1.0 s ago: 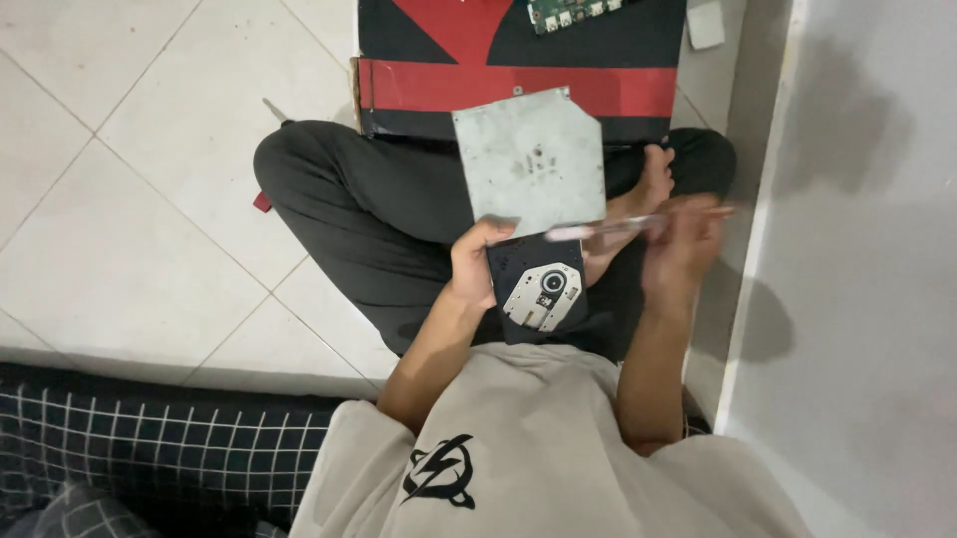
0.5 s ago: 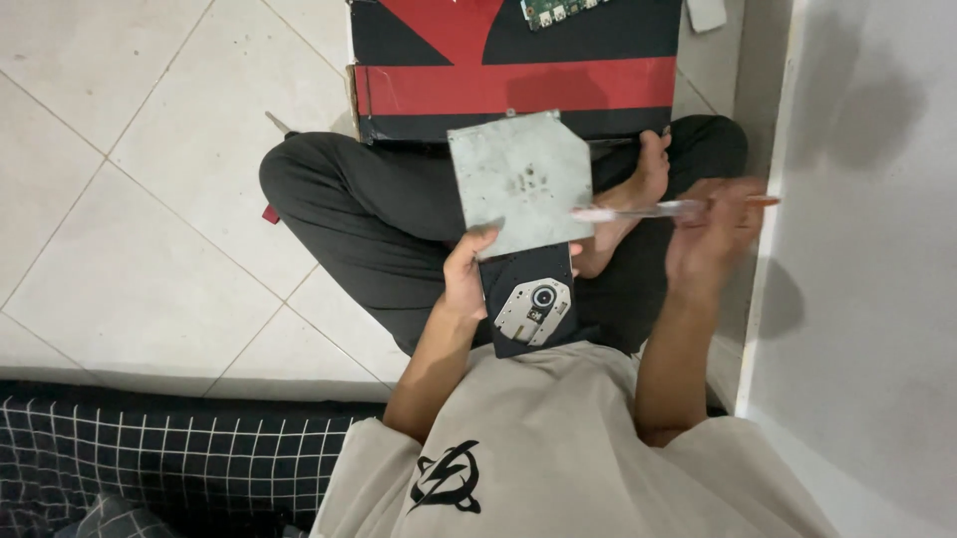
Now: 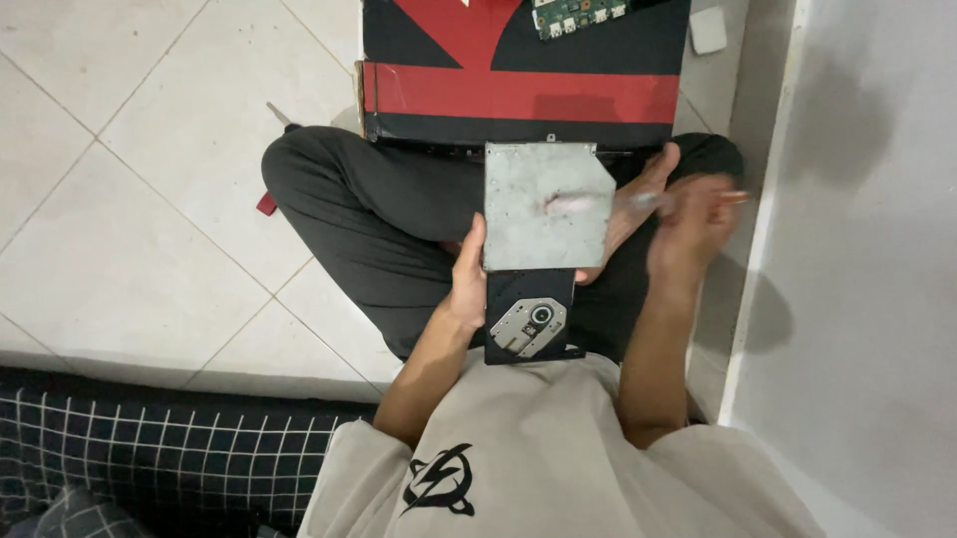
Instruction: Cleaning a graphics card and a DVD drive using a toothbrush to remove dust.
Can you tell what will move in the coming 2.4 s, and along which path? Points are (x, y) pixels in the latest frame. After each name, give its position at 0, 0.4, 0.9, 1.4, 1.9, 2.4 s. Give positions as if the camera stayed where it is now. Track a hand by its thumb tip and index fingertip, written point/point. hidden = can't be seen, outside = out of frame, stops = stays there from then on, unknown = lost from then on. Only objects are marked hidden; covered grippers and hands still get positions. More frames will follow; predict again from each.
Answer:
clear-handled toothbrush: (648, 200) (650, 203) (667, 194) (619, 222) (655, 208) (654, 203)
left hand: (474, 216)/(505, 207) (477, 209)/(512, 204) (484, 211)/(518, 205) (493, 217)/(515, 207) (507, 221)/(515, 201) (498, 239)/(485, 200)
right hand: (695, 177)/(692, 195) (728, 182)/(689, 200) (724, 173)/(717, 186) (654, 192)/(653, 217) (713, 189)/(700, 200) (709, 190)/(696, 201)

